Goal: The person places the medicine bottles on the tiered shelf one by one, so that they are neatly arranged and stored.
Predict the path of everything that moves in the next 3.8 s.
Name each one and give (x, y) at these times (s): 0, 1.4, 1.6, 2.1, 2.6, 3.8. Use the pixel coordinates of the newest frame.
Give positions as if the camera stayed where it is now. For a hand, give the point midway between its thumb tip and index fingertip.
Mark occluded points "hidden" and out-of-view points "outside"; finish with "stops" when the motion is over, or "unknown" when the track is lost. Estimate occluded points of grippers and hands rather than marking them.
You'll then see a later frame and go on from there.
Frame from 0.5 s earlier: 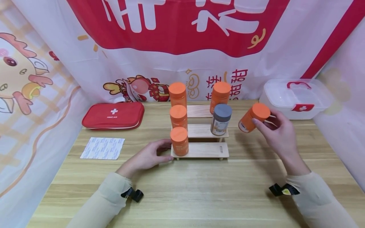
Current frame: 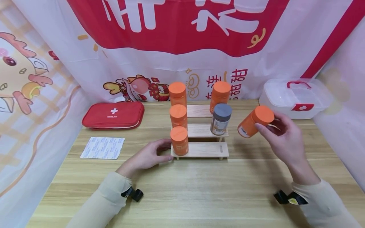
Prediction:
orange medicine bottle: (255, 122) (236, 135) (231, 137) (225, 139) (223, 141) (222, 140)
right hand: (258, 117) (237, 132) (233, 134) (225, 136) (221, 137) (221, 135)

